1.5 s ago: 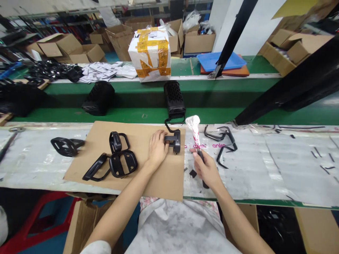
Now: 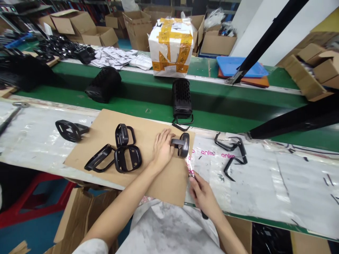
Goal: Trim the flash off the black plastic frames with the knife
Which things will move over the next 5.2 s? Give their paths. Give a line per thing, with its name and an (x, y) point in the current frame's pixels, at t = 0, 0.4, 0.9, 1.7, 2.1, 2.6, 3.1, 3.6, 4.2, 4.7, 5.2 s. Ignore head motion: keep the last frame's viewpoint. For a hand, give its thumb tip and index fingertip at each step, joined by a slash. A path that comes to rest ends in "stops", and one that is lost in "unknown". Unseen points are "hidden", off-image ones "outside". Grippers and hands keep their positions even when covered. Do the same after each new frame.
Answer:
black-handled tool with white wrapped head: (193, 180) (196, 176) (208, 163) hidden hidden hidden hidden hidden (215, 174) stops
black plastic frame with handle: (181, 145) (181, 144) (184, 152) (196, 180) (195, 175) (198, 186) (209, 192) (206, 177) (53, 132) (38, 145) (38, 146)
right hand: (195, 174)/(189, 173) (193, 175)/(188, 169) (210, 168)/(206, 160) (200, 158)/(192, 155) (204, 154)/(195, 150) (190, 159)/(187, 153) (194, 161)/(192, 156) (196, 150)/(194, 145) (173, 157)/(170, 157) stops

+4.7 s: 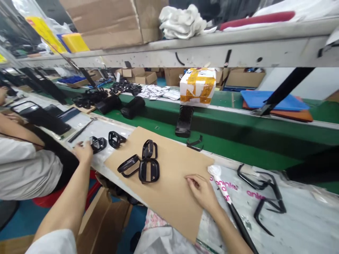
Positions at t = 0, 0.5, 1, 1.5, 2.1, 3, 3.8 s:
black plastic frame with handle: (149, 149) (149, 149) (149, 149) (149, 149) (149, 149) (174, 141) (219, 168)
thin black U-shaped strip: (194, 147) (194, 147) (194, 147) (202, 167) (199, 167) (209, 161) (237, 161)
thin black U-shaped strip: (196, 143) (196, 143) (196, 145) (201, 150) (190, 159) stops
left hand: (91, 138)/(88, 142) (174, 141)/(177, 140) (190, 149)/(189, 150) (192, 150)/(194, 148) (181, 160)/(181, 158) (171, 138)/(168, 134) (213, 158)/(208, 156)
right hand: (189, 178)/(184, 179) (190, 178)/(185, 178) (196, 175)/(191, 174) (194, 175)/(189, 171) (193, 177)/(193, 175) (214, 172)/(212, 170) (235, 168)/(233, 168)

